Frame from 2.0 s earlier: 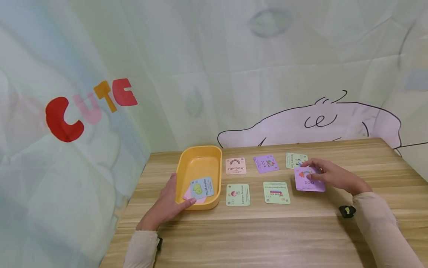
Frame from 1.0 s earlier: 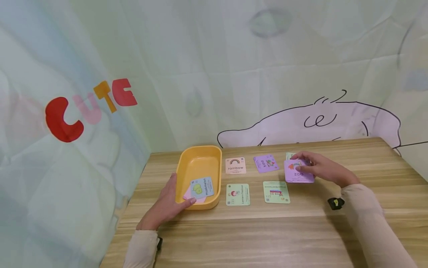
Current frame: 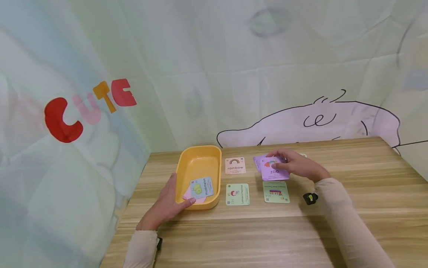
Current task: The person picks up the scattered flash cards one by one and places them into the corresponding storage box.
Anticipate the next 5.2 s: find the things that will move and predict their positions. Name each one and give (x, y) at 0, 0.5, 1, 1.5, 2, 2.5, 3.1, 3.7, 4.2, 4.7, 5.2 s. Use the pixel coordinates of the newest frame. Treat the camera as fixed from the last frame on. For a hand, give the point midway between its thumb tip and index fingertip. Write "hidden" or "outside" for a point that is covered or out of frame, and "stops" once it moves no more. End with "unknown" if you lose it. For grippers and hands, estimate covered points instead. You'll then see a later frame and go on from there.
purple zoo flash card: (275, 168) (264, 169) (251, 170) (237, 171) (226, 172) (215, 172) (208, 172) stops
right hand: (260, 162) (250, 163) (237, 163) (223, 165) (213, 165) (203, 166) (197, 166) stops

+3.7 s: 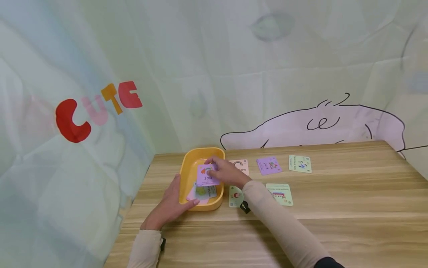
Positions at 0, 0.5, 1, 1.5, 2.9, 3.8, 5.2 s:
purple zoo flash card: (209, 175) (209, 175) (209, 175) (209, 175) (206, 193) stops
right hand: (198, 168) (200, 169) (200, 169) (200, 169) (199, 170) (199, 170) (206, 171)

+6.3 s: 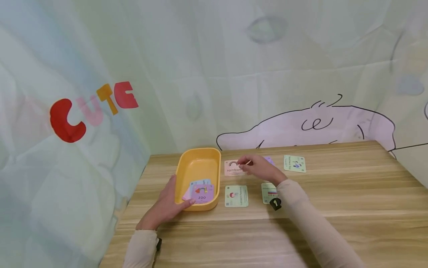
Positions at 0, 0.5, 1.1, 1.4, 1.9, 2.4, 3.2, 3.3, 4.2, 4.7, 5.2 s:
right hand: (230, 165) (246, 160) (264, 155) (270, 153) (277, 153) (282, 158) stops

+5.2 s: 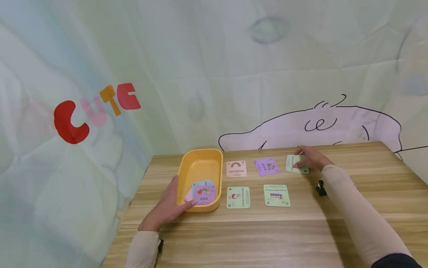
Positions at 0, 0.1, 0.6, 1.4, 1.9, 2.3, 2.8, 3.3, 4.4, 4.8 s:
green flash card with blue figure: (297, 164) (297, 164) (298, 164) (297, 164) (298, 164) (299, 164) (299, 165) (299, 165) (292, 164) (287, 162)

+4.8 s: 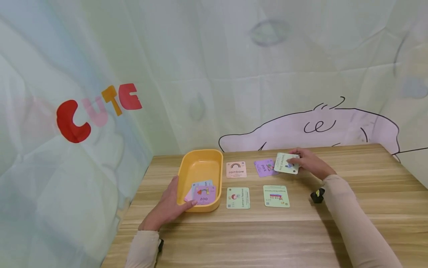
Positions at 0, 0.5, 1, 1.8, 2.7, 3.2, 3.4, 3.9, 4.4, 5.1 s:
green flash card with blue figure: (287, 163) (279, 162) (269, 163) (249, 164) (230, 170) (223, 171) (221, 173) (215, 175) (213, 174) (209, 177)
right hand: (278, 157) (270, 156) (260, 157) (240, 158) (222, 163) (215, 166) (212, 166) (207, 169) (205, 167) (201, 170)

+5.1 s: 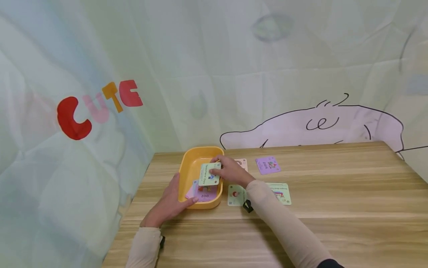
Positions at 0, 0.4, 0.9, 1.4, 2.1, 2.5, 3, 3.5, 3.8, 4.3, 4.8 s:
green flash card with blue figure: (210, 174) (210, 174) (210, 174) (210, 174) (210, 175) (210, 183) stops
right hand: (202, 168) (202, 167) (203, 167) (202, 167) (202, 167) (201, 167) (201, 169) (203, 172) (206, 173) (214, 173) (232, 175)

